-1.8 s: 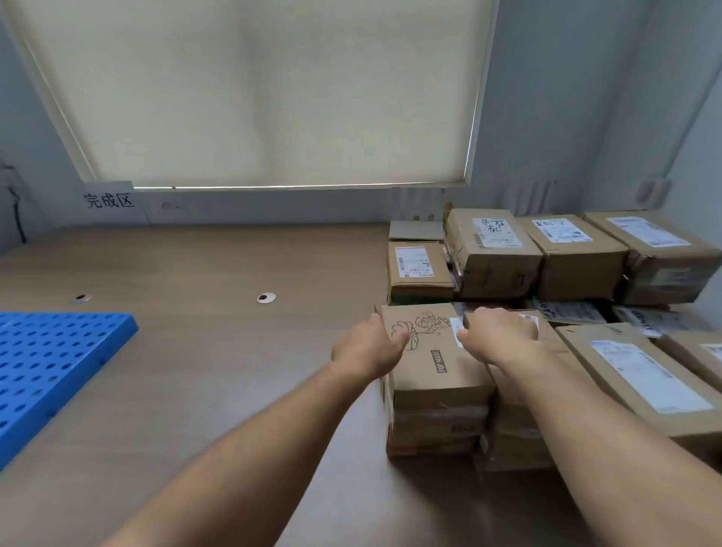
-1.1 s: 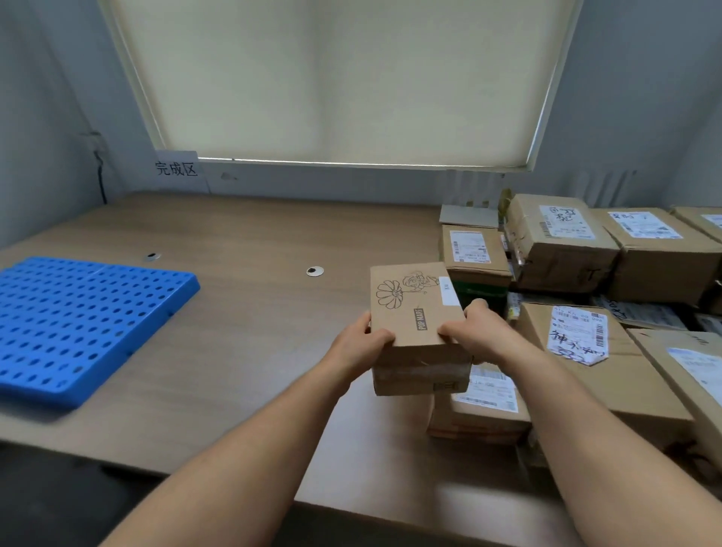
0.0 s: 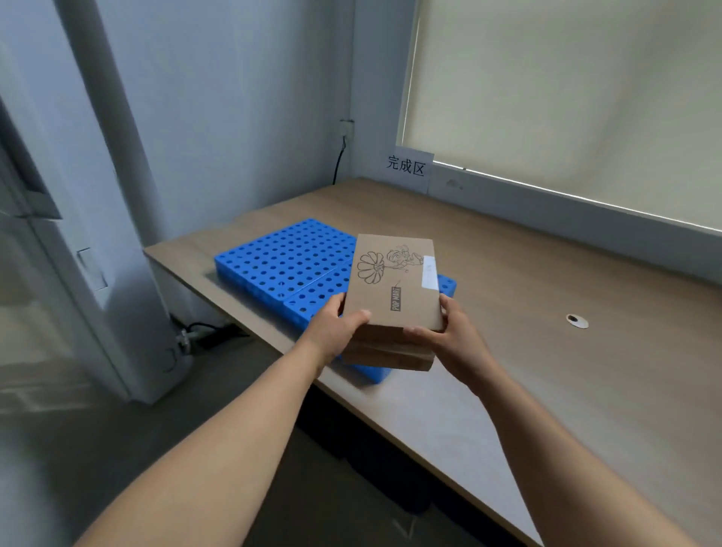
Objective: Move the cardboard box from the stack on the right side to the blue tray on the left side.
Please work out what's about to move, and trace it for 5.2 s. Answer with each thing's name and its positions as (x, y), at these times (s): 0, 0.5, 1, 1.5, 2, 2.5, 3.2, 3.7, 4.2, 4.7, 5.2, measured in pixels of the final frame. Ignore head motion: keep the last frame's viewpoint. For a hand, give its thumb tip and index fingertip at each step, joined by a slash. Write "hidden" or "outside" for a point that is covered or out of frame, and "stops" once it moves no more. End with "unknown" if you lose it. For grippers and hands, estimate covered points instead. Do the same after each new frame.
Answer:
cardboard box with flower drawing: (393, 298) (336, 252) (327, 232) (312, 219) (306, 225) (313, 226) (312, 228) (306, 221) stops
left hand: (367, 308)/(364, 294) (316, 247)/(305, 234) (299, 221)/(296, 209) (276, 208)/(282, 199) (266, 223)/(280, 207) (272, 229)/(283, 224) (264, 233)/(278, 219) (272, 180)/(273, 165) (296, 197)/(310, 179) (369, 261)/(390, 232) (536, 383)/(554, 328)
right hand: (404, 330)/(422, 295) (340, 263)/(354, 242) (326, 247)/(339, 224) (297, 231)/(313, 214) (288, 236)/(303, 225) (290, 242)/(299, 235) (296, 244)/(309, 235) (316, 211)/(329, 204) (334, 230)/(354, 218) (405, 315)/(437, 301) (576, 421)/(647, 430)

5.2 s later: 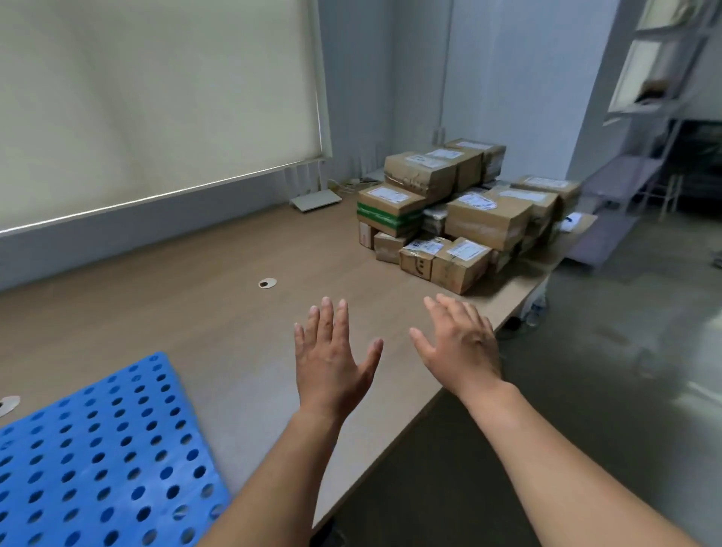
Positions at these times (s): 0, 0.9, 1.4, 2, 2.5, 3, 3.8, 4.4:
cardboard box with green tape: (390, 209) (390, 209) (386, 216) (376, 220) (345, 222) (306, 261) (131, 507) outside
left hand: (377, 332)/(338, 290) (404, 211)/(378, 197) (402, 193)/(383, 192) (394, 210)/(384, 204) (377, 224)/(362, 204) (351, 272)/(324, 251) outside outside
right hand: (412, 324)/(426, 291) (429, 212)/(433, 202) (420, 192)/(425, 194) (412, 202)/(415, 202) (392, 214)/(383, 204) (366, 256)/(352, 235) (242, 487)/(205, 441) outside

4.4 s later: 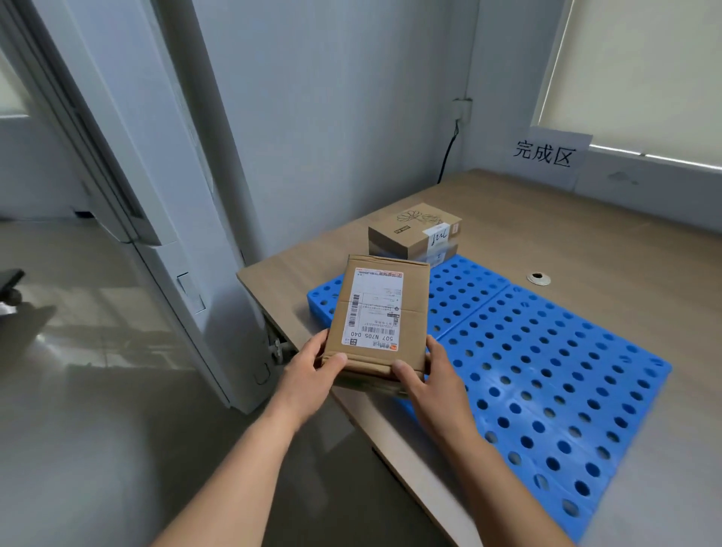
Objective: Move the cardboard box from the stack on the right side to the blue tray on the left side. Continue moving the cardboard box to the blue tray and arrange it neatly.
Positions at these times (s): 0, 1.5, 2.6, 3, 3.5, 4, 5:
cardboard box with green tape: (380, 320) (348, 271) (354, 271) stops
left hand: (342, 350)/(337, 323) (306, 291)/(322, 264) (294, 301)/(297, 282) (329, 322)/(338, 299) (463, 459)/(469, 396) outside unknown
right hand: (395, 359)/(418, 329) (332, 312)/(357, 291) (343, 318)/(375, 304) (371, 348)/(401, 333) (531, 545)/(595, 523) unknown

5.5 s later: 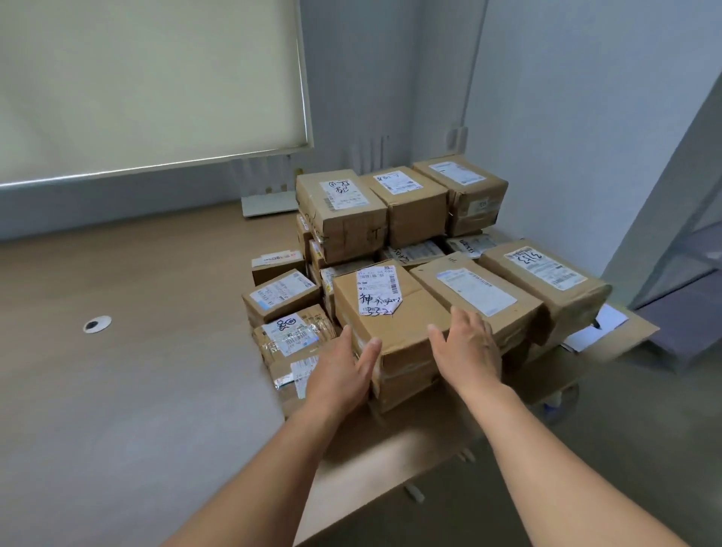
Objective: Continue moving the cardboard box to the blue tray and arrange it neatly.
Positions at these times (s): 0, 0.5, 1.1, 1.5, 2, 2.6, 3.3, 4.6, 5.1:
cardboard box with slanted label marked 332: (391, 316) (385, 323) (347, 294) (252, 307) (7, 390) outside outside outside outside
left hand: (378, 339)/(349, 322) (372, 341)/(364, 324) (342, 362)/(316, 310) (221, 409)/(188, 343) outside outside outside outside outside
right hand: (434, 322)/(452, 308) (431, 327)/(426, 330) (392, 346)/(400, 286) (290, 378)/(296, 302) (18, 508)/(51, 384) outside outside outside outside

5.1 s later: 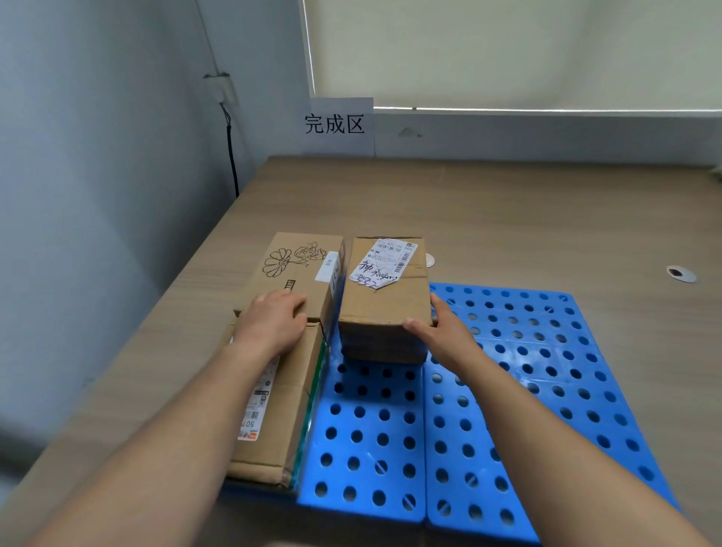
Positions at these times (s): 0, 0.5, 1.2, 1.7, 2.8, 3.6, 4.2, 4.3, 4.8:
cardboard box with slanted label marked 332: (385, 295) (375, 292) (367, 285) stops
left hand: (302, 308)/(304, 287) (302, 308)/(305, 288) (448, 313)/(446, 285) (678, 425)/(646, 362) outside outside outside outside outside
right hand: (405, 317)/(421, 291) (391, 315)/(409, 291) (492, 327)/(503, 297) (703, 450)/outside outside outside outside outside outside

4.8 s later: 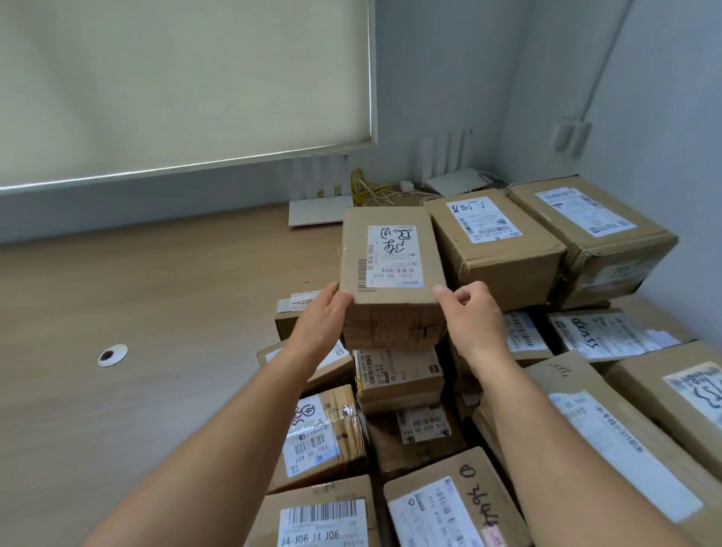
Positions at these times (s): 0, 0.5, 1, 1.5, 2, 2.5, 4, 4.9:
large cardboard box with scribbled label: (391, 271) (368, 271) (179, 346) outside outside outside outside outside
left hand: (347, 289)/(363, 287) (328, 342)/(310, 287) (79, 490)/(52, 412) outside unknown
right hand: (440, 285)/(448, 297) (410, 321)/(424, 274) (187, 439)/(226, 352) outside outside outside outside outside

